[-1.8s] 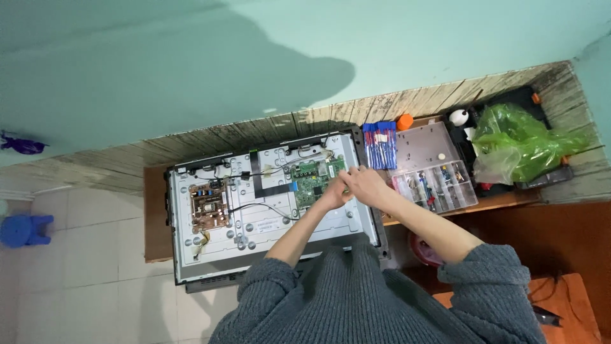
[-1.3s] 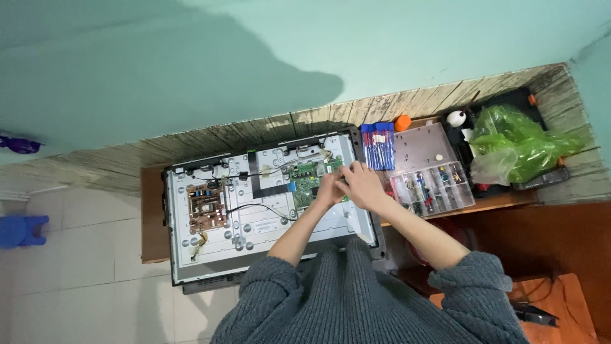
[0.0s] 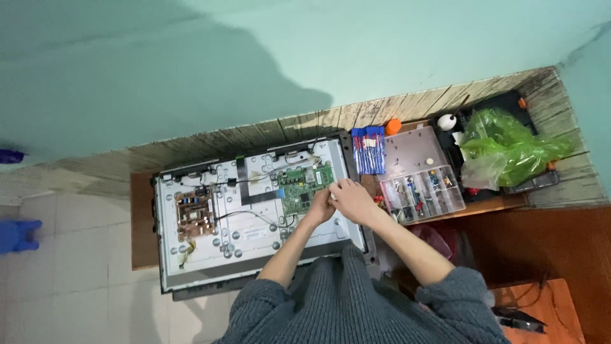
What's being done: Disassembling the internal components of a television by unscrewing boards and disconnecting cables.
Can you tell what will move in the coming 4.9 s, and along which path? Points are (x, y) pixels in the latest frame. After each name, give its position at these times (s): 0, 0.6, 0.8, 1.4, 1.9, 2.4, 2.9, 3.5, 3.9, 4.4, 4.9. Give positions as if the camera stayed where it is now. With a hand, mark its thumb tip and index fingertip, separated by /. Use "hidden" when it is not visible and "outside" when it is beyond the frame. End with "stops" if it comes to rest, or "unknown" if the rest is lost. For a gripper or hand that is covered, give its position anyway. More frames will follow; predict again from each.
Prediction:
screwdriver with a silver end cap: (333, 196) (330, 189) (330, 187) (327, 180) (314, 181) (315, 188) (326, 188) (337, 187) (338, 185) (330, 186) (333, 190)
left hand: (334, 198)/(339, 194) (338, 189)/(337, 195) (336, 188)/(334, 189) (331, 195)/(330, 195) (329, 193)/(330, 194) (325, 199)/(323, 203) (333, 191)/(329, 185) (338, 191)/(338, 186) (340, 189)/(336, 184) (338, 195)/(342, 191) (332, 199)/(338, 184)
right hand: (330, 201)/(334, 193) (329, 197)/(328, 196) (326, 185)/(331, 185) (325, 179)/(325, 173) (314, 188)/(306, 176) (313, 193)/(307, 184) (317, 185)/(321, 181) (330, 187)/(335, 178) (331, 188)/(340, 183) (328, 188)/(324, 176) (334, 195)/(332, 186)

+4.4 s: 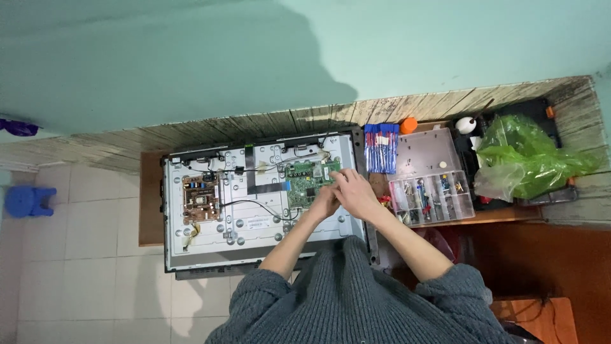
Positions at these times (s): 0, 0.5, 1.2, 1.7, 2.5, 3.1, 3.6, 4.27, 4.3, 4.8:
left hand: (343, 195)/(348, 191) (338, 198)/(345, 183) (346, 195)/(349, 181) (346, 198)/(349, 188) (347, 191)/(351, 179) (344, 190)/(346, 186) (347, 192)/(347, 189) (347, 192)/(346, 184) (348, 192)/(346, 185) (347, 193)/(346, 191)
right hand: (334, 188)/(331, 175) (339, 195)/(338, 187) (341, 195)/(346, 187) (338, 192)/(345, 190) (339, 186)/(344, 182) stops

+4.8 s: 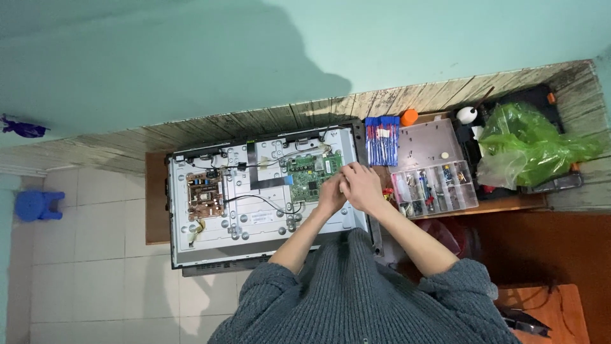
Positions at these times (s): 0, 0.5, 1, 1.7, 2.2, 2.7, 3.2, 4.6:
right hand: (343, 179)/(342, 174) (342, 179)/(346, 171) (347, 177)/(354, 173) (352, 182)/(352, 174) (354, 183)/(351, 170) (342, 184)/(344, 175) (337, 181)/(341, 169) (339, 182)/(342, 178)

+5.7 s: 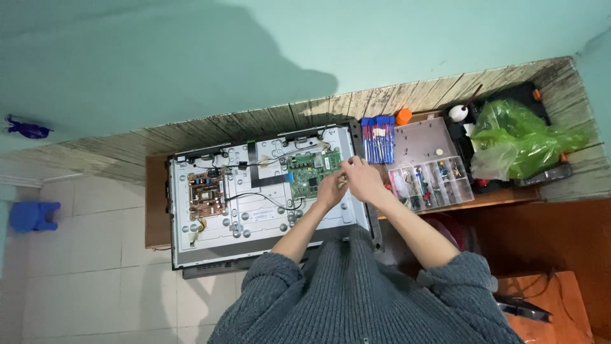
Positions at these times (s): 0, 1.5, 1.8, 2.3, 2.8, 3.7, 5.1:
screwdriver with a silver end cap: (344, 180) (345, 178) (344, 176) (346, 176) (346, 178) (345, 165) (347, 171)
right hand: (348, 177)/(344, 169) (345, 172)/(347, 167) (345, 175)/(347, 168) (351, 176)/(348, 165) (347, 172)/(351, 169) (336, 165)/(344, 159) (342, 175)/(344, 169)

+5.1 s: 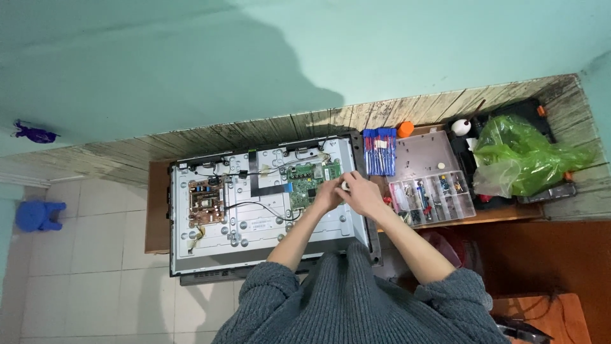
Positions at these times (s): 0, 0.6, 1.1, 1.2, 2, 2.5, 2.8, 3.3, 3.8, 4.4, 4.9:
right hand: (339, 190)/(342, 183) (343, 186)/(346, 179) (345, 188)/(344, 167) (342, 188)/(343, 167) (339, 186)/(341, 181) (336, 192)/(335, 183) (336, 188)/(337, 177) (334, 183)/(339, 179) (337, 186)/(335, 178) (338, 187)/(338, 184) (336, 185)/(339, 177)

